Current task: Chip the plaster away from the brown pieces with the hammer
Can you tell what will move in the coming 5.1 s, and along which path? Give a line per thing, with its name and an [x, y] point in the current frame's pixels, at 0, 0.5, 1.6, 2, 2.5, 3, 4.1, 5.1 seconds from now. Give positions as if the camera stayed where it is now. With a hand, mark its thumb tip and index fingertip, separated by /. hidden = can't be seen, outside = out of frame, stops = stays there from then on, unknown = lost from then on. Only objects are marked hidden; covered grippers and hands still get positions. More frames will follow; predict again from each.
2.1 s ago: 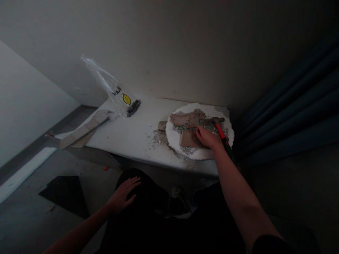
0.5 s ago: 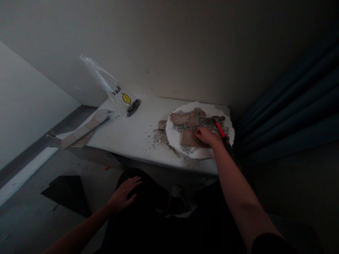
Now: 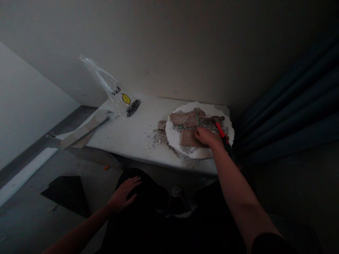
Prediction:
right hand: [196, 134]/[196, 136] [196, 135]/[196, 136] [196, 134]/[196, 136] [196, 134]/[196, 135] [196, 134]/[196, 135] [196, 135]/[196, 135] [198, 132]/[197, 134] [199, 140]/[202, 141]

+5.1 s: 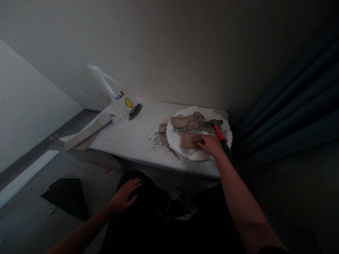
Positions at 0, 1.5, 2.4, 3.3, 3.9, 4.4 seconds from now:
thin dark metal nail: [196, 144] [196, 144] hidden [197, 132] [201, 133] [196, 131]
right hand: [198, 143]/[201, 143] [197, 148]/[196, 148] unknown

